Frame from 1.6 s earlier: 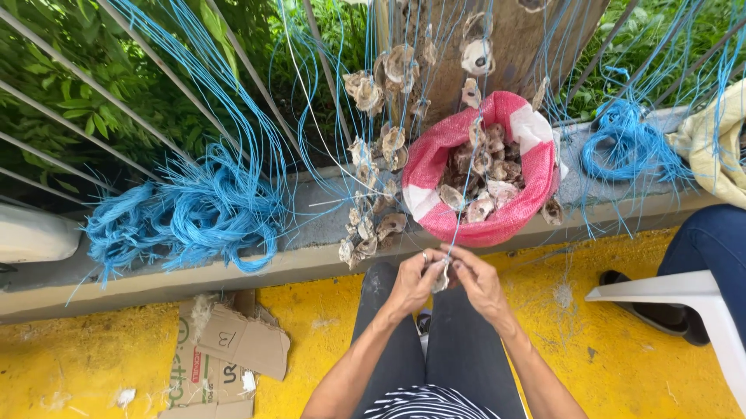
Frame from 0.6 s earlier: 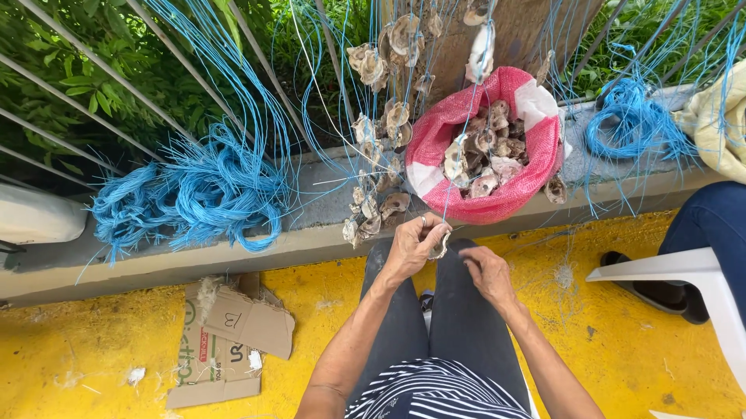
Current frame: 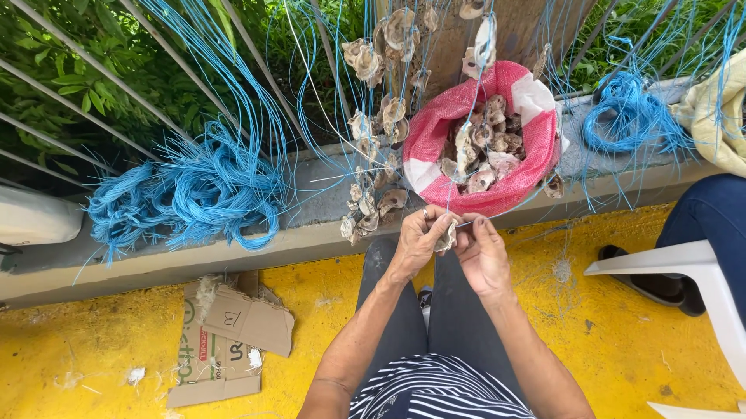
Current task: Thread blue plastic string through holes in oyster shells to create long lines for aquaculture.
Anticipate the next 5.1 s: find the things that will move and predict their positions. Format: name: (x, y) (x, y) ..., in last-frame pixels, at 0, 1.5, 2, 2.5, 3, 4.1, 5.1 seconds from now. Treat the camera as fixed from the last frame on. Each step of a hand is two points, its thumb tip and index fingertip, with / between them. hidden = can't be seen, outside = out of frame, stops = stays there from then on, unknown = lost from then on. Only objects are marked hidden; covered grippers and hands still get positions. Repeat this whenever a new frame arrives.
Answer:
blue string of oyster shells: (466, 144) (473, 147) (480, 140) (482, 146) (482, 149) (486, 131) (494, 94)
left hand: (449, 217)/(456, 221) (455, 218)/(457, 216) (458, 205)/(455, 199) (470, 204)/(478, 189) (481, 213)/(486, 202) (449, 160)/(458, 153) (450, 132)/(457, 120)
right hand: (477, 223)/(463, 217) (460, 216)/(458, 205) (475, 237)/(472, 237) (465, 266)/(454, 260) (464, 273)/(455, 266) (491, 252)/(483, 249) (491, 177)/(487, 173)

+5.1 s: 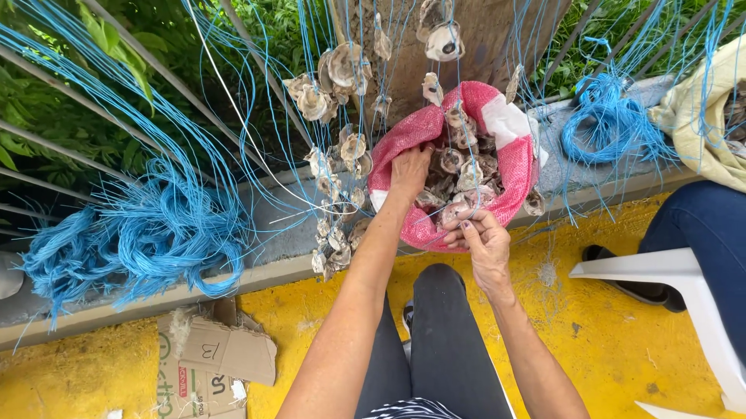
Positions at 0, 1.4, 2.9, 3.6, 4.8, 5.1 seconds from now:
blue string of oyster shells: (463, 132) (461, 132) (462, 137) (451, 151) (439, 168) (411, 170)
grey oyster shell: hidden (440, 145) (424, 181) (410, 220) (415, 300) (410, 318)
left hand: (423, 159)/(429, 145) (433, 142)/(435, 135) (427, 185)/(417, 170) (401, 204)/(407, 204) (417, 281)/(415, 273) (408, 298)/(410, 294)
right hand: (465, 222)/(460, 217) (474, 221)/(470, 215) (480, 221)/(478, 213) (458, 223)/(456, 218) (426, 271)/(424, 265) (420, 289)/(410, 282)

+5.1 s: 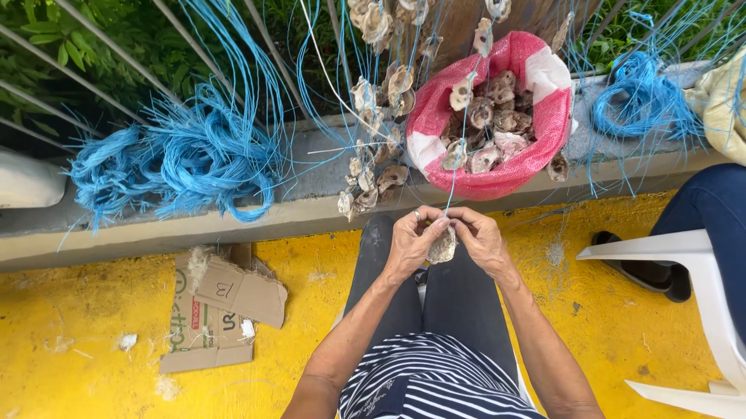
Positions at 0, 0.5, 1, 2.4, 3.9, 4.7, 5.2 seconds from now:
blue string of oyster shells: (463, 99) (478, 106) (468, 103) (484, 102) (481, 100) stops
grey oyster shell: (442, 244) (437, 244) (441, 236) (450, 207) (455, 208) (453, 200) (458, 187)
left hand: (445, 222)/(446, 221) (437, 218)/(439, 214) (441, 212)/(440, 205) (455, 187)/(452, 182) (454, 202)/(452, 194) (448, 187)/(451, 178) (451, 177)/(451, 171)
right hand: (452, 221)/(444, 214) (452, 213)/(451, 210) (447, 198)/(447, 193) (466, 180)/(463, 179) (477, 187)/(462, 183) (469, 185)/(469, 178) (469, 174)/(470, 168)

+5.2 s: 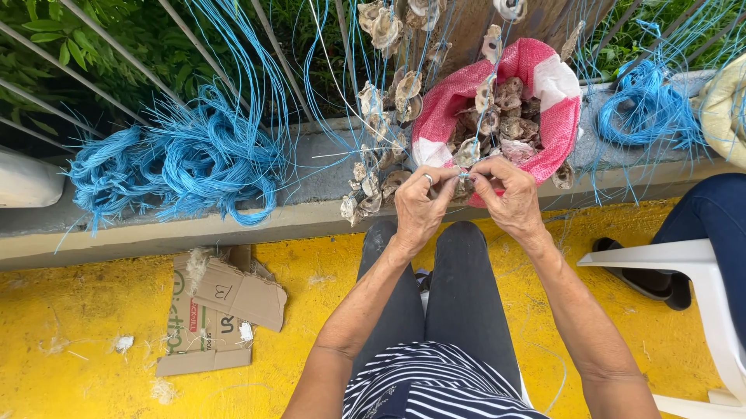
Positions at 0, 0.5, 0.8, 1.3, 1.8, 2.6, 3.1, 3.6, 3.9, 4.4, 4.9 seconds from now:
blue string of oyster shells: (485, 98) (479, 98) (492, 97) (476, 96) (486, 92) (484, 96) (507, 97) (488, 96) (510, 95) (493, 99) (479, 102)
grey oyster shell: (462, 190) (460, 183) (459, 185) (462, 192) (472, 171) (469, 172) (469, 187) (473, 189) (472, 192) (468, 196) (472, 204)
left hand: (455, 180)/(455, 173) (452, 179)/(448, 178) (450, 179)/(445, 179) (450, 192)/(448, 187) (460, 176)/(451, 161) (460, 176)/(459, 170) (462, 187)/(459, 185) (470, 185)/(465, 181) (471, 176)/(465, 175) (471, 172)/(472, 164) (472, 177)/(480, 161)
right hand: (473, 177)/(473, 171) (474, 178)/(472, 168) (470, 182)/(471, 174) (478, 174)/(480, 167) (489, 160)/(490, 157) (482, 171)/(485, 165) (476, 169)/(481, 165) (481, 176)/(478, 168) (481, 178)/(480, 167) (483, 173)/(486, 165) (487, 171)/(487, 163)

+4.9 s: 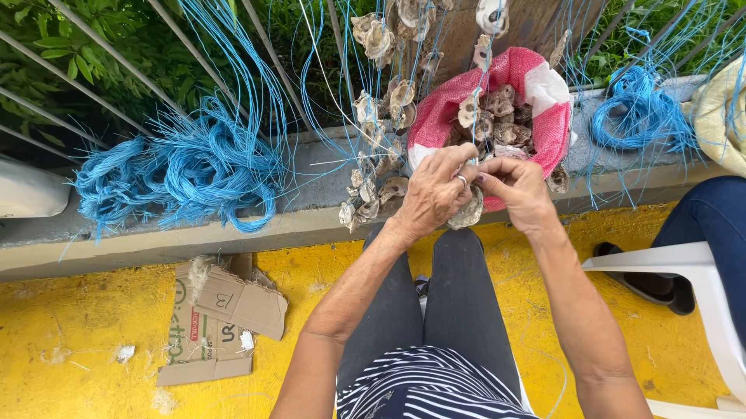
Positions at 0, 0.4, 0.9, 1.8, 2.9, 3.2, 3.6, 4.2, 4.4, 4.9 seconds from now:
blue string of oyster shells: (471, 109) (494, 103) (471, 106) (483, 102) (481, 110) (484, 110) (473, 111) (468, 122) (466, 130) (485, 133)
grey oyster shell: (466, 208) (470, 203) (468, 196) (463, 182) (451, 208) (436, 222) (423, 234) (445, 277) (430, 259) (423, 268)
left hand: (465, 182)/(473, 166) (466, 174)/(467, 165) (471, 170)/(470, 159) (463, 168)/(459, 161) (454, 189)/(461, 179) (446, 200)/(448, 196) (434, 217)/(434, 213) (441, 254)/(438, 254) (430, 172)/(429, 170) (496, 96)/(503, 93)
right hand: (481, 176)/(481, 168) (476, 178)/(476, 167) (481, 171)/(482, 165) (473, 167)/(476, 161) (474, 182)/(472, 173) (467, 199)/(460, 187) (460, 215)/(451, 203) (458, 229)/(449, 224) (444, 239)/(433, 233) (431, 243)/(420, 245)

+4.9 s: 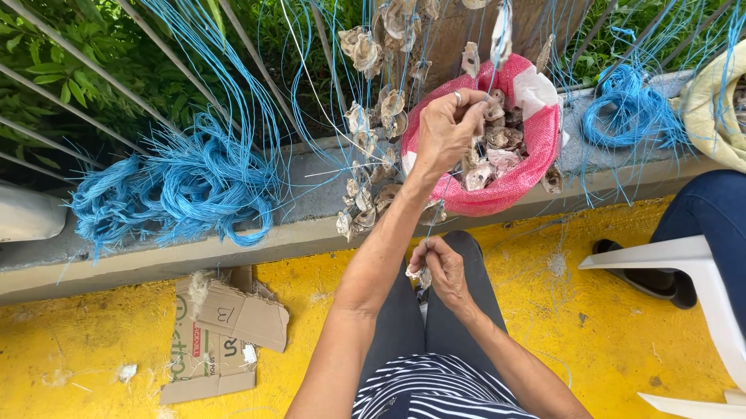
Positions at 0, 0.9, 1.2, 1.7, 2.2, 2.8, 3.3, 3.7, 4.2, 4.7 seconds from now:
blue string of oyster shells: (472, 140) (499, 143) (554, 128) (553, 120) (558, 104) (555, 96) stops
grey oyster shell: (420, 275) (508, 257) (533, 267) (577, 233) (563, 194) hidden hidden hidden hidden hidden
blue string of oyster shells: (470, 59) (470, 59) (470, 59) (470, 59) (470, 59) (475, 96) (523, 112) (505, 109) (490, 107) (498, 97)
left hand: (481, 103)/(488, 100) (459, 168)/(450, 153) (457, 185)/(456, 180) (460, 177)/(462, 169) (457, 189)/(458, 189) (482, 251)/(484, 250) (460, 198)/(463, 197) (456, 155)/(466, 150) (461, 150)/(459, 148) (459, 161)/(459, 148)
right hand: (426, 249)/(415, 253) (528, 254)/(517, 249) (559, 242)/(554, 236) (599, 206)/(595, 202) (583, 188)/(583, 176) (499, 207)/(484, 214) (527, 252)/(513, 236) (512, 253)/(507, 248) (489, 261)/(482, 259) (497, 250)/(490, 246)

